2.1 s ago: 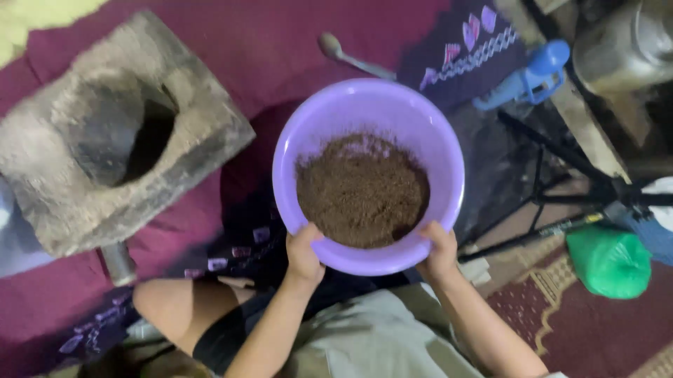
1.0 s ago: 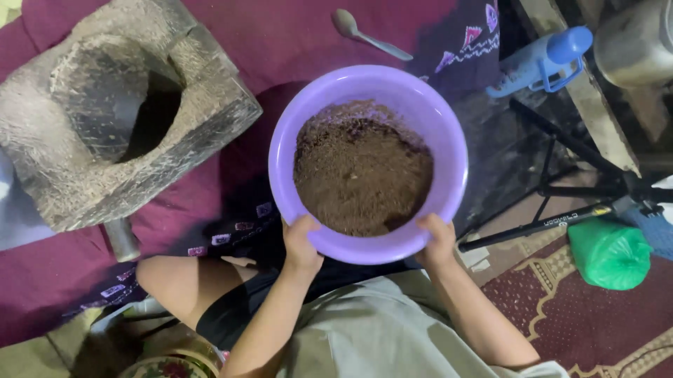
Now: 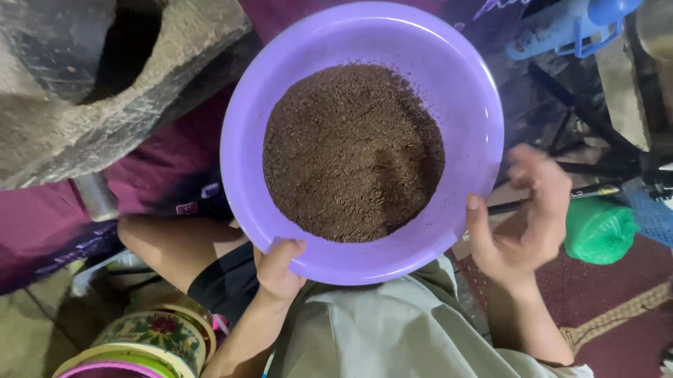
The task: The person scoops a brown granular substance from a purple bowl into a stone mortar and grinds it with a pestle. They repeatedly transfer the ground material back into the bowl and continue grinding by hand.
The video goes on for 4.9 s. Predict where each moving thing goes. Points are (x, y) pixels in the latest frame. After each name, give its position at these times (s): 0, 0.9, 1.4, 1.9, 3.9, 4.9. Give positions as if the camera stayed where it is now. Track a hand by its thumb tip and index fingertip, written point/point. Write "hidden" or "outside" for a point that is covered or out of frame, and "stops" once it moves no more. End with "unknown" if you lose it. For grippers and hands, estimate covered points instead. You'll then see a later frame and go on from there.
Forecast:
purple plastic bowl of brown grounds: (362, 143) (358, 156) (341, 158) (327, 156) (268, 185) (269, 163)
left hand: (295, 243)/(293, 257) (305, 266)/(296, 286) (295, 262)/(293, 263) (298, 272)/(278, 249) (252, 295)/(257, 290) (256, 274)/(228, 245)
right hand: (470, 196)/(531, 166) (356, 218)/(353, 211) (328, 226)/(330, 223) (319, 238)/(321, 242) (196, 154)/(182, 141) (261, 234)/(264, 242)

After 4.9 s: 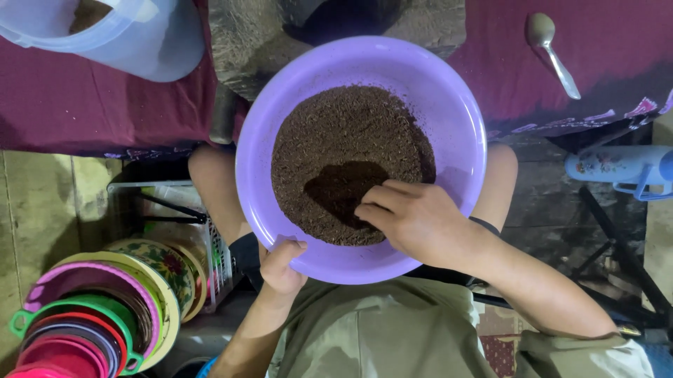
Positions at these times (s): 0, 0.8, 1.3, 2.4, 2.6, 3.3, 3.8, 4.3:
purple plastic bowl of brown grounds: (361, 160) (361, 172) (350, 183) (348, 180) (347, 185) (350, 178) (363, 207) (405, 160)
left hand: (301, 250)/(292, 212) (303, 242)/(288, 241) (297, 241)/(292, 241) (295, 237)/(287, 236) (296, 240)/(288, 213) (293, 246)/(292, 250) (300, 219)/(300, 171) (330, 256)/(316, 230)
right hand: (373, 206)/(366, 215) (349, 216)/(347, 220) (337, 212)/(339, 218) outside outside (410, 172)/(385, 171) (435, 193)/(433, 144) (448, 238)/(461, 201)

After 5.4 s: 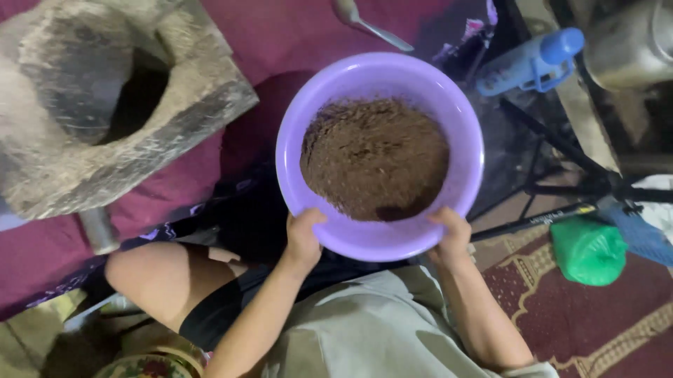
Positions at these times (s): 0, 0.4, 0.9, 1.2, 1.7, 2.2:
purple plastic bowl of brown grounds: (380, 156) (391, 166) (380, 165) (362, 179) (316, 232) (292, 216)
left hand: (325, 227)/(323, 212) (326, 232)/(321, 216) (315, 255)/(314, 231) (267, 234)/(272, 197) (263, 278)/(259, 247) (272, 320)/(270, 320)
right hand: (437, 226)/(435, 229) (445, 237)/(446, 230) (443, 235)/(447, 231) (442, 208)/(433, 182) (336, 160)/(326, 141) (311, 228)/(305, 221)

